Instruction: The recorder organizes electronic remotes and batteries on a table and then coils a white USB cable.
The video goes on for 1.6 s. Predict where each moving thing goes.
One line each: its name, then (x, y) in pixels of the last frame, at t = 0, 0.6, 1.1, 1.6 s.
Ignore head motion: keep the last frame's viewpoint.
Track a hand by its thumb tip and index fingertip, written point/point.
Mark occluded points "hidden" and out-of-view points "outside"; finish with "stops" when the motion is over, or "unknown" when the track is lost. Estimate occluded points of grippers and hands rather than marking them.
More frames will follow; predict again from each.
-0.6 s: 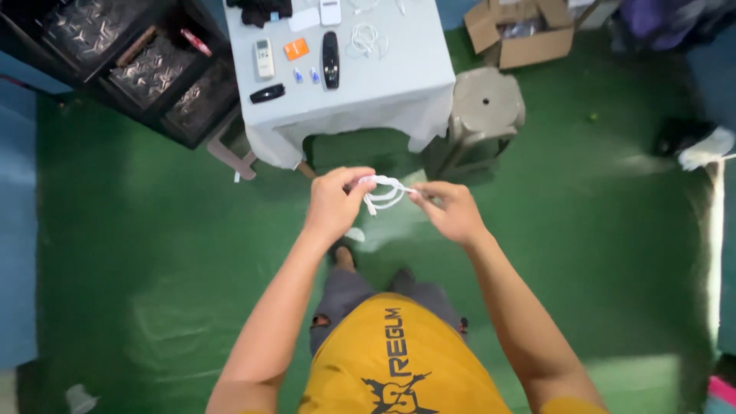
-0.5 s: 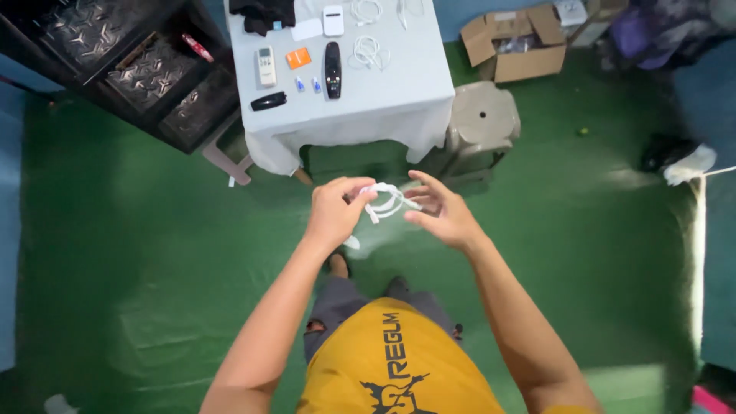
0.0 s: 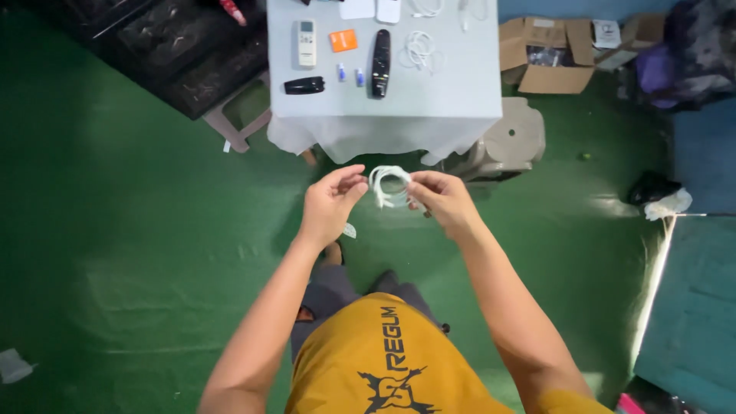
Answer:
coiled white USB cable: (390, 186) (440, 146) (468, 125) (453, 90)
left hand: (364, 190)/(362, 172) (329, 201)/(330, 192) (338, 188)/(338, 180) (370, 194)/(366, 183)
right hand: (410, 188)/(403, 183) (453, 157)/(450, 153) (476, 133)/(474, 132) (465, 94)/(461, 94)

